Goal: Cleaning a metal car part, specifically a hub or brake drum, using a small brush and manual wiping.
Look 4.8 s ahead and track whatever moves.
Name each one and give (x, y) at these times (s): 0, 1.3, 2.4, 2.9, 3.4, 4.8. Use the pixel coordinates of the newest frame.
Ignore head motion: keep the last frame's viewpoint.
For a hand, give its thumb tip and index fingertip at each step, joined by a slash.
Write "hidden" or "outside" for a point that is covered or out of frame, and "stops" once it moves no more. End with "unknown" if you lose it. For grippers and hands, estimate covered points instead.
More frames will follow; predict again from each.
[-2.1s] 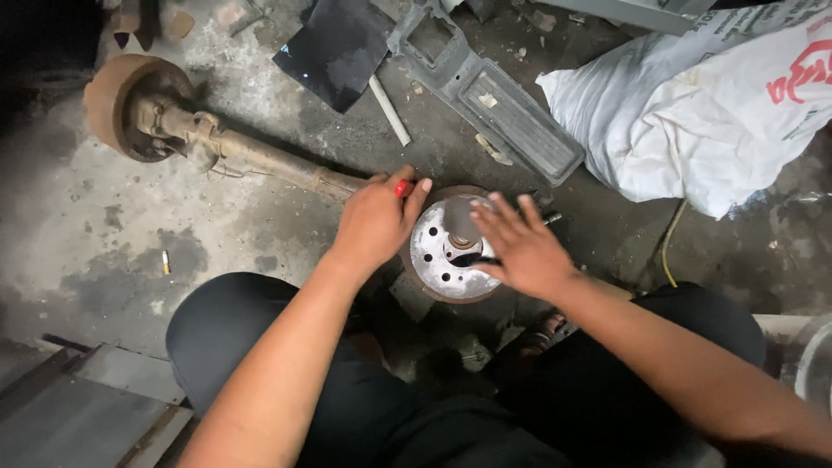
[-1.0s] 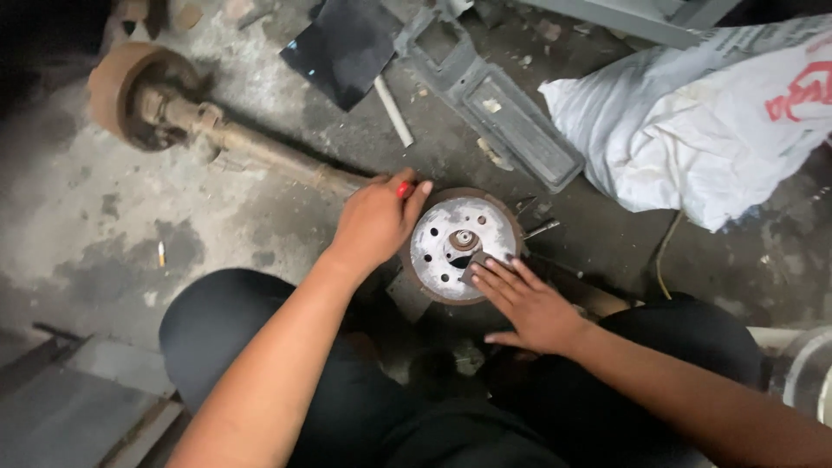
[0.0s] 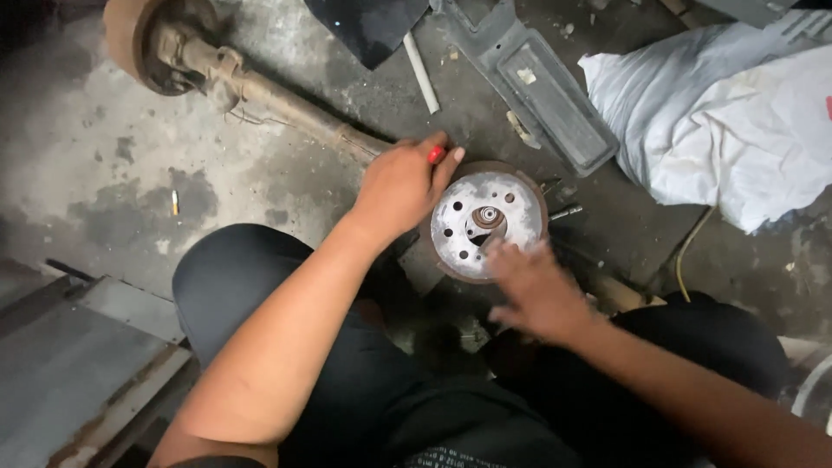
dark piece of sandpaper: (495, 244) (496, 196) (519, 231) (513, 207) (469, 187) (475, 193)
right hand: (491, 319)/(486, 260) (483, 251)/(503, 185) (501, 300)/(505, 241) (492, 280)/(503, 216) (440, 257)/(452, 191) (447, 281)/(454, 216)

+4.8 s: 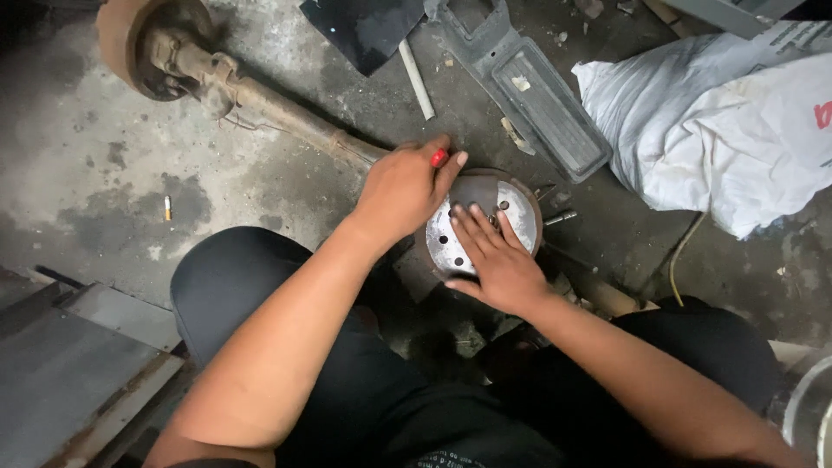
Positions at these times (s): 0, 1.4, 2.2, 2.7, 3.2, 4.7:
small red-handled brush: (441, 157) (435, 153) (440, 156) (429, 161) (411, 160) (469, 169)
dark piece of sandpaper: (473, 196) (463, 220) (475, 220) (508, 186) (435, 246) (492, 280)
left hand: (462, 163)/(447, 155) (457, 156)/(443, 153) (461, 158)/(444, 159) (452, 162)/(436, 162) (439, 157)/(422, 157) (501, 170)/(482, 160)
right hand: (445, 284)/(452, 219) (495, 218)/(491, 203) (481, 224)/(484, 231) (503, 221)/(494, 207) (454, 244)/(443, 233) (512, 282)/(495, 266)

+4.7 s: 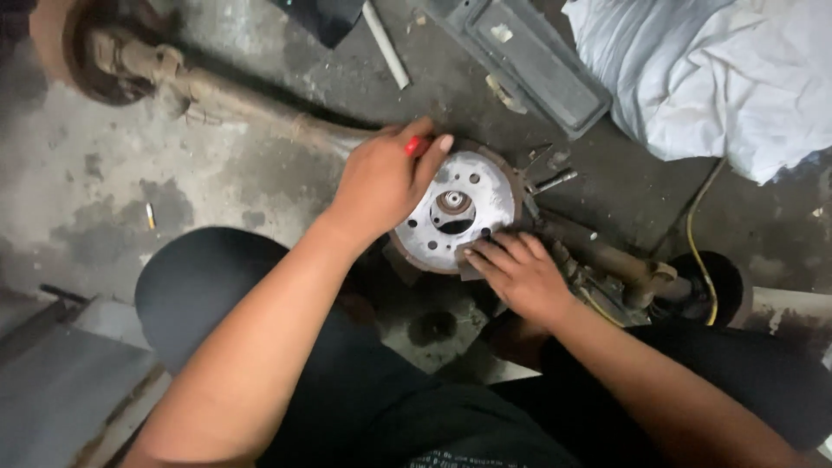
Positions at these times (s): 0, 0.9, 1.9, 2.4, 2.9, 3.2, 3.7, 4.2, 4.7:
small red-handled brush: (416, 146) (408, 146) (403, 150) (393, 144) (386, 135) (368, 125) stops
dark piece of sandpaper: (472, 261) (476, 257) (457, 271) (460, 233) (426, 210) (413, 217) (420, 192) (450, 150) (399, 244)
left hand: (449, 144)/(432, 133) (441, 144)/(425, 140) (431, 147)/(417, 146) (423, 140)/(409, 144) (415, 132)/(402, 132) (400, 119)/(392, 121) (405, 122)/(393, 122) stops
right hand: (494, 261)/(474, 246) (491, 257)/(480, 248) (469, 275)/(459, 265) (471, 256)/(454, 245) (442, 225)/(437, 216) (439, 224)/(424, 206) (436, 207)/(427, 195) (443, 186)/(452, 184) (421, 242)/(408, 222)

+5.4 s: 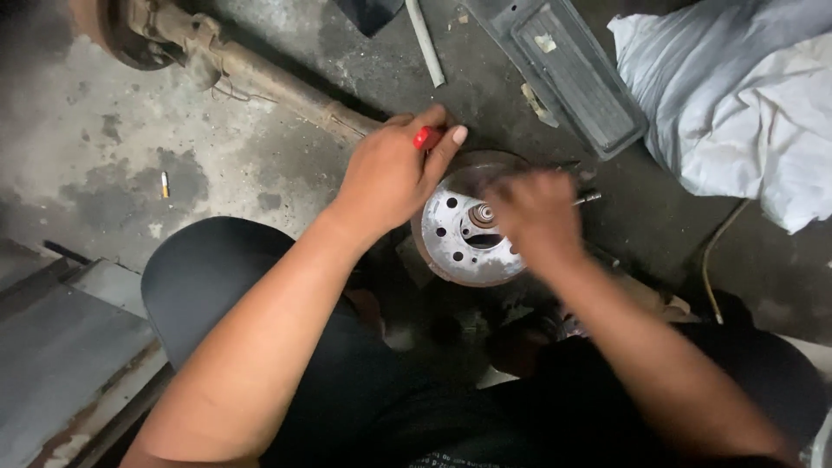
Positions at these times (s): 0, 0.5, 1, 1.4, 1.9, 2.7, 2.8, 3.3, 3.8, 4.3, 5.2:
small red-handled brush: (426, 138) (430, 141) (429, 141) (425, 144) (432, 141) (442, 145) (443, 148) (460, 167) (462, 170) (455, 171) (441, 156)
dark piece of sandpaper: (489, 178) (438, 224) (496, 170) (471, 194) (473, 182) (450, 275) (466, 279) (502, 277) (535, 219) (506, 244) (506, 174)
left hand: (461, 139)/(445, 137) (462, 140)/(446, 137) (462, 141)/(448, 141) (458, 142)/(444, 142) (464, 141)/(448, 140) (473, 147)/(457, 144) (477, 151)/(460, 150) (496, 171)/(479, 166) (493, 177)/(479, 168) (487, 179)/(471, 175) (474, 172)/(444, 196)
right hand: (487, 211)/(479, 197) (466, 233)/(456, 219) (503, 207)/(498, 197) (494, 226)/(479, 205) (480, 215)/(471, 203) (471, 286)/(459, 277) (482, 297)/(474, 288) (523, 289)/(510, 279) (534, 251)/(533, 247) (523, 268)/(508, 257) (512, 199)/(504, 190)

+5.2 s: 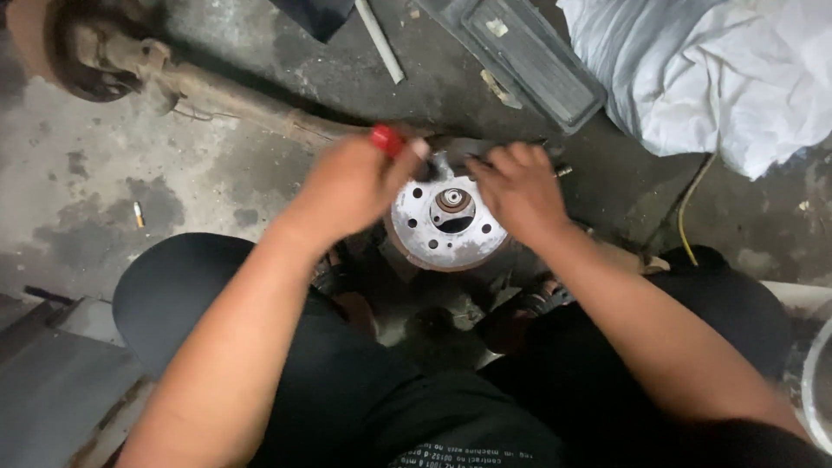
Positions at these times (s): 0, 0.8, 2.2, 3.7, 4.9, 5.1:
small red-handled brush: (394, 146) (373, 127) (389, 152) (394, 154) (378, 158) (329, 116)
dark piece of sandpaper: (468, 157) (400, 220) (489, 214) (497, 216) (445, 242) (420, 244)
left hand: (427, 156)/(404, 185) (403, 117)/(392, 146) (417, 147)/(398, 172) (428, 155)/(405, 174) (397, 168)/(372, 194) (367, 120)/(344, 157)
right hand: (477, 181)/(468, 173) (430, 218)/(419, 214) (506, 244)/(496, 236) (494, 243)/(501, 242) (457, 267)/(441, 257) (438, 256)/(429, 249)

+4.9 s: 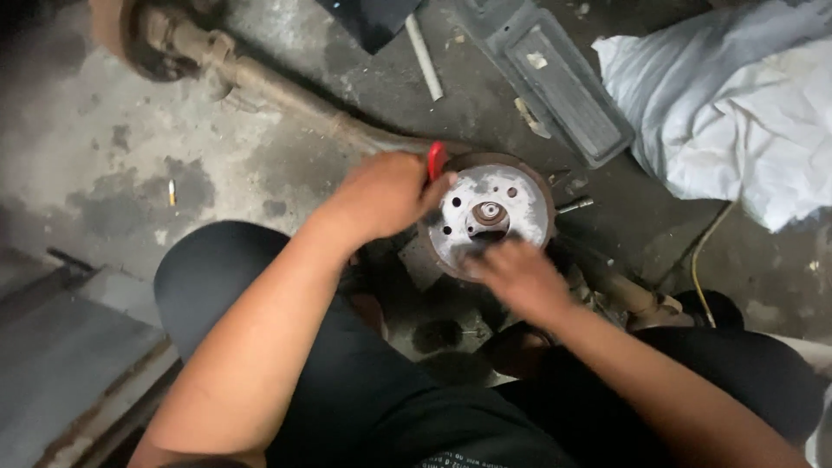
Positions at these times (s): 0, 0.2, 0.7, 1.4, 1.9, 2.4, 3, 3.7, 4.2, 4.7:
small red-handled brush: (435, 161) (403, 116) (426, 118) (451, 137) (444, 131) (442, 130) (451, 142) (459, 158) (457, 159) (463, 171)
dark piece of sandpaper: (474, 252) (450, 251) (484, 170) (504, 173) (460, 215) (527, 180) (542, 205) (507, 250) (531, 216) (488, 262)
left hand: (455, 172)/(422, 195) (439, 124)/(407, 156) (454, 130)/(425, 153) (476, 147)/(449, 162) (469, 139)/(443, 162) (468, 141)/(436, 163) (482, 149)/(446, 171) (484, 163)/(445, 190) (482, 166)/(442, 195) (487, 174)/(448, 201)
right hand: (483, 278)/(468, 266) (466, 264)/(458, 257) (487, 212)/(497, 213) (498, 205)/(494, 201) (470, 229)/(464, 227) (530, 203)/(515, 184) (550, 239)/(545, 238) (532, 265)/(527, 264) (534, 252)/(535, 254) (509, 266)/(512, 263)

